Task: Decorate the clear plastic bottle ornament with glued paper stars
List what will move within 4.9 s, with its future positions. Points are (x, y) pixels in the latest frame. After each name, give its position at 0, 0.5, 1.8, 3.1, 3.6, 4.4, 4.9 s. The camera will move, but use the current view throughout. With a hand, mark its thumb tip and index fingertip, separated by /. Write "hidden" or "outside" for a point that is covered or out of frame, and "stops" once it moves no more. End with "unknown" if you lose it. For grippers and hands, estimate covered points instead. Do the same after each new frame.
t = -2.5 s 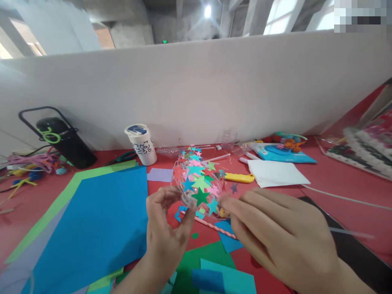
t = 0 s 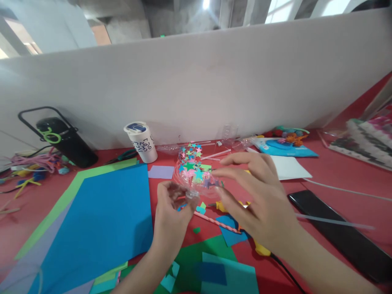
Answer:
clear plastic bottle ornament with paper stars: (196, 179) (192, 178) (190, 182) (191, 182) (193, 183) (186, 185) (187, 188)
left hand: (195, 195)/(179, 188) (194, 195)/(176, 187) (199, 197)/(182, 193) (201, 199)/(185, 195) (208, 203)/(187, 194) (191, 201)/(174, 192) unknown
right hand: (222, 184)/(213, 179) (221, 195)/(212, 197) (203, 195)/(205, 200) (204, 196)/(205, 199) (206, 195)/(206, 203) (222, 220)/(211, 222) (212, 238)/(202, 237)

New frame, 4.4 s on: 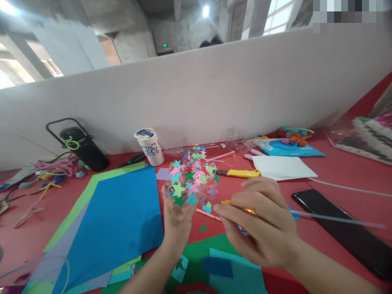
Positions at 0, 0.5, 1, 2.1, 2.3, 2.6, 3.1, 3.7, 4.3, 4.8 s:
right hand: (225, 212)/(215, 213) (217, 229)/(208, 228) (228, 171)/(224, 166) (195, 171)/(194, 168) (191, 172)/(190, 169) (192, 171)/(190, 167) (195, 172)/(194, 169) (201, 171)/(200, 167) (207, 173)/(204, 169) (232, 220)/(232, 225)

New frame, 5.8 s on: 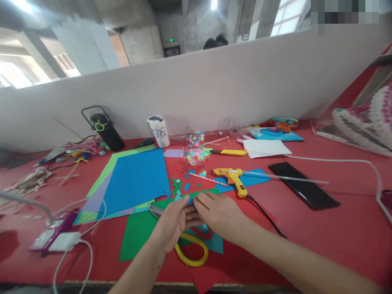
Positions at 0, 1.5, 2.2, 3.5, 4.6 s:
scissors with red and yellow handles: (182, 236) (227, 181) (231, 177) (233, 172) (223, 199)
small blue paper strip: (192, 198) (185, 174) (214, 219) (178, 183) (179, 176)
turquoise paper sheet with notched corner: (211, 240) (211, 240) (213, 232) (183, 200) (187, 197)
turquoise paper scrap with star-shaped hole: (180, 203) (180, 203) (180, 203) (165, 201) hidden
left hand: (192, 195)/(201, 204) (186, 176)/(185, 181) (209, 218)/(210, 218) (179, 186)/(174, 187) (182, 177)/(179, 180)
right hand: (200, 205)/(198, 206) (214, 186)/(227, 188) (218, 179)/(232, 188) (224, 173)/(234, 186) (208, 201)/(220, 207)

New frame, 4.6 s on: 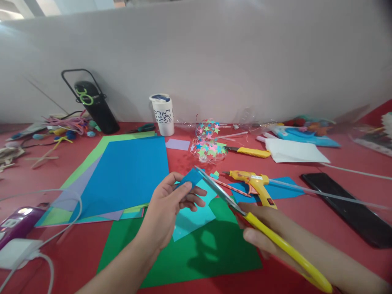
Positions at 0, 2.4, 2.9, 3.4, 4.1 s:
scissors with red and yellow handles: (246, 216) hidden hidden (251, 226) (253, 226)
small blue paper strip: (190, 180) (200, 190) (199, 191) (199, 190) (205, 189)
left hand: (194, 182)/(188, 185) (206, 190)/(206, 201) (206, 190)/(205, 200) (205, 190)/(204, 200) (203, 182)/(203, 187)

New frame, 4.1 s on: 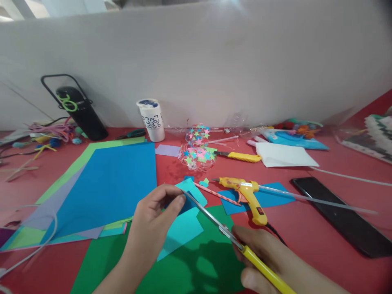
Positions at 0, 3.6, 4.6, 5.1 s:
small blue paper strip: (187, 203) (194, 224) (195, 223) (191, 221)
left hand: (185, 195)/(185, 202) (193, 208)/(188, 219) (192, 206)/(187, 217) (193, 202)/(189, 209)

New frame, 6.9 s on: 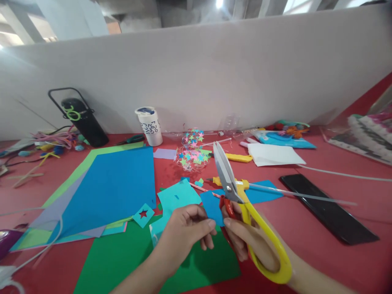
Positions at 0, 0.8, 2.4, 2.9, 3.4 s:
small blue paper strip: (212, 209) (216, 214) (171, 184) stops
left hand: (219, 220)/(210, 229) (220, 225)/(211, 233) (179, 198)/(179, 205) stops
right hand: (219, 217)/(234, 238) (224, 221)/(238, 249) unknown

